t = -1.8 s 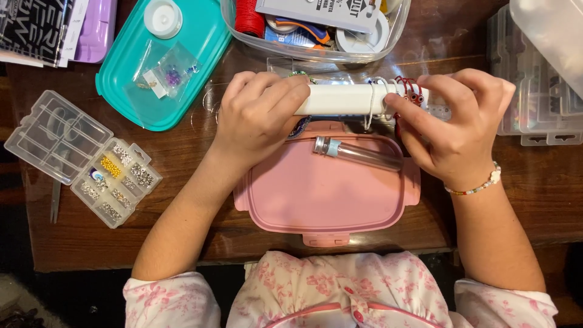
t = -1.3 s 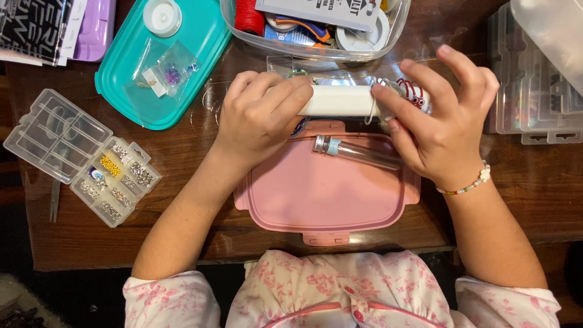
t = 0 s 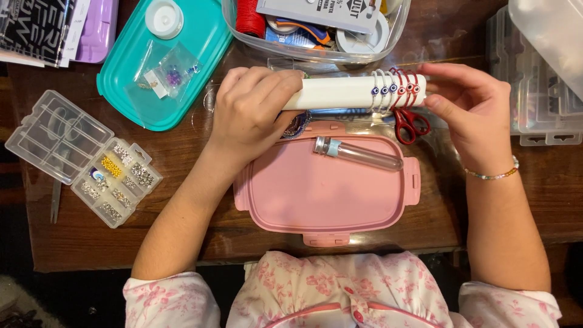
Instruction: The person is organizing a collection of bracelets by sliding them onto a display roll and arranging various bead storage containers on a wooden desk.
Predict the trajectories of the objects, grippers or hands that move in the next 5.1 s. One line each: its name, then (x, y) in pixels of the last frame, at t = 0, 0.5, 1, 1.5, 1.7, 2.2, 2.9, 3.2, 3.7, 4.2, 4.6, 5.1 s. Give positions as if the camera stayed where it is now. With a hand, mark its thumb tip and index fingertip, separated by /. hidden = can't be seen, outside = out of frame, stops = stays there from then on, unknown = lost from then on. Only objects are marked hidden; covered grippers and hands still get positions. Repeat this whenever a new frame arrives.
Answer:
white bracelet display roll: (335, 93) (334, 96) (335, 100) (334, 100) (333, 99) (345, 92) (365, 68) (363, 72) (366, 69) (366, 70) (368, 70) (349, 92)
green multicolor beaded bracelet: hidden hidden hidden hidden hidden hidden hidden hidden hidden (253, 107) (251, 105) (230, 85)
left hand: (296, 93)/(298, 82) (298, 94)/(300, 85) (295, 96)/(302, 87) (302, 98)/(299, 87) (308, 106)/(300, 85) (304, 124)/(291, 81) (239, 98)/(241, 99) (235, 96)/(241, 98) (247, 102)/(244, 102) (254, 105)/(250, 107) (248, 100)/(246, 99) (228, 100)/(234, 97)
right hand: (422, 100)/(427, 68) (418, 100)/(405, 80) (421, 103)/(410, 82) (418, 100)/(404, 73) (419, 98)/(410, 87) (428, 97)/(421, 83) (468, 87)/(452, 72) (466, 90)/(452, 76) (468, 89)/(449, 69) (469, 88)/(454, 76) (469, 88)/(453, 71) (448, 97)/(434, 87)

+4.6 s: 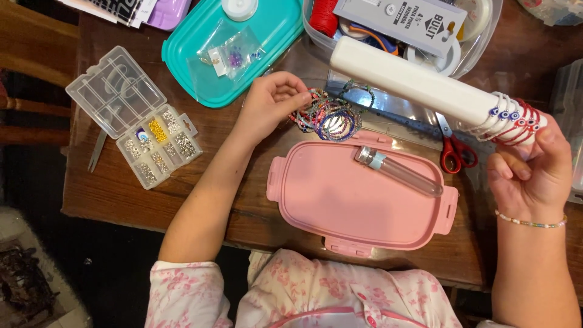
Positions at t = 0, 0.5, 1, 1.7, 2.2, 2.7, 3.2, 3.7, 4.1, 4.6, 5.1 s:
white bracelet display roll: (434, 92) (409, 110) (404, 116) (403, 126) (382, 122) (379, 122) (427, 95) (445, 90) stops
green multicolor beaded bracelet: (312, 102) (307, 80) (338, 103) (406, 126) (427, 132) (433, 134) (478, 111) (495, 109) (499, 108) (505, 109) (508, 109)
left hand: (310, 96)/(308, 96) (300, 94)/(308, 92) (332, 110)/(328, 96) (399, 125)/(401, 124) (418, 129)/(422, 131) (420, 127)/(429, 130) (304, 66)/(299, 74) (309, 87)/(310, 88) (320, 83)/(321, 84) (275, 68)/(281, 74) (293, 106)/(286, 110)
right hand: (540, 132)/(525, 112) (516, 136)/(501, 123) (504, 141)/(491, 127) (484, 142)/(475, 130) (481, 142)/(473, 132) (477, 142)/(469, 133) (537, 130)/(527, 121) (556, 129)/(540, 112) (558, 130)/(541, 110) (563, 131)/(550, 113) (552, 147)/(551, 155)

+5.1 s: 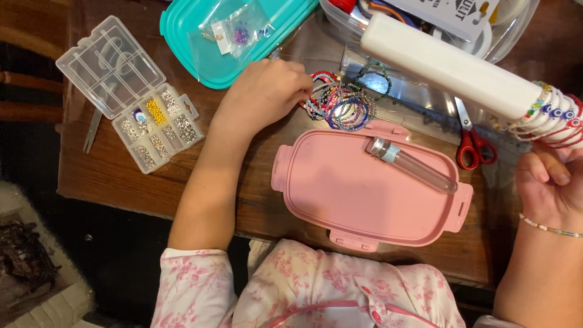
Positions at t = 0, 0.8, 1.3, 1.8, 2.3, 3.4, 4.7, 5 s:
white bracelet display roll: (468, 79) (468, 81) (446, 92) (434, 104) (420, 116) (417, 117) (447, 90) (437, 96)
green multicolor beaded bracelet: (537, 105) (527, 104) (500, 111) (483, 120) (451, 124) (446, 126) (501, 106) (489, 111)
yellow and blue beaded bracelet: hidden (298, 93) (328, 57) (362, 85) (426, 120) (437, 123) (490, 103) (480, 108)
pink and red disc bead bracelet: (320, 93) (320, 93) (320, 93) hidden hidden hidden (299, 59) (330, 64)
left hand: (305, 92)/(297, 96) (288, 90)/(293, 90) (322, 55)/(319, 56) (356, 99)/(359, 72) (415, 111)/(420, 116) (419, 134)/(431, 115) (286, 60)/(281, 34) (323, 69)/(320, 54)
right hand: (581, 148)/(579, 157) outside/(574, 109) (562, 135)/(551, 127) (548, 142)/(530, 124) (517, 143)/(505, 129) (513, 144)/(502, 129) (568, 135)/(557, 123) (558, 138)/(542, 126)

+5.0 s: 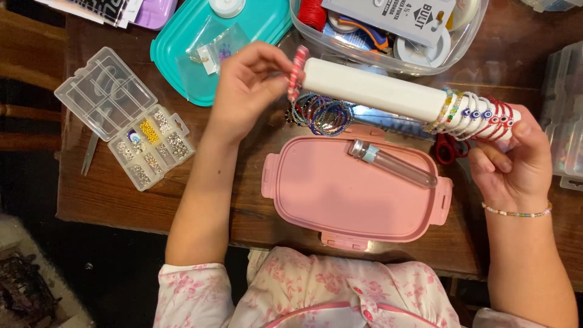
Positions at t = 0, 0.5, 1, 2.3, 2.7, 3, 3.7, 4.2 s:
white bracelet display roll: (406, 97) (399, 108) (392, 115) (382, 123) (379, 124) (378, 118) (387, 119) (377, 125)
green multicolor beaded bracelet: (454, 108) (447, 115) (432, 119) (417, 128) (415, 128) (417, 125) (420, 124) (412, 129)
yellow and blue beaded bracelet: (445, 106) (438, 114) (423, 117) (409, 126) (407, 127) (409, 123) (412, 122) (403, 128)
pink and red disc bead bracelet: (297, 74) (319, 97) (375, 111) (389, 126) (388, 123) (383, 117) (382, 118) (392, 128)
left hand: (294, 79)/(289, 66) (315, 103)/(319, 77) (355, 123)/(355, 110) (381, 125)/(388, 125) (385, 137)/(395, 120) (382, 161)/(370, 159) (380, 131)/(383, 95) (387, 138)/(397, 107)
right hand: (515, 127)/(502, 117) (510, 131)/(493, 117) (494, 132)/(480, 121) (480, 139)/(471, 126) (477, 139)/(466, 125) (480, 136)/(471, 123) (483, 137)/(473, 122) (474, 140)/(465, 125)

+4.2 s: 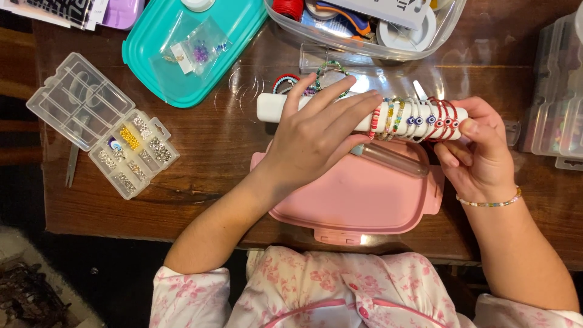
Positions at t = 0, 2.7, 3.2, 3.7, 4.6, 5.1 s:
white bracelet display roll: (363, 116) hidden hidden (424, 78) (385, 108) (376, 112)
green multicolor beaded bracelet: (399, 118) hidden hidden (482, 89) (419, 110) (408, 114)
yellow and blue beaded bracelet: (390, 117) hidden hidden (473, 87) (409, 109) (398, 114)
pink and red disc bead bracelet: (375, 119) hidden hidden (460, 87) (398, 109) (388, 114)
clear beaded bracelet with blue charm: hidden hidden hidden (251, 67) (330, 105) (369, 112)
left hand: (371, 130)/(378, 98) (263, 116)/(259, 116) (241, 91)/(251, 75) (243, 79)/(239, 64) (331, 117)/(328, 104) (370, 127)/(370, 114)

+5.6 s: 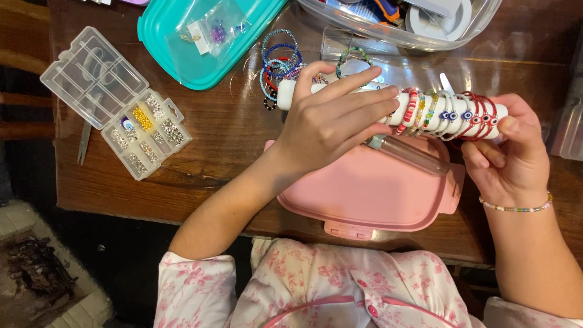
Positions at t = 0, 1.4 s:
left hand: (391, 119)/(394, 105) (388, 116)/(385, 114)

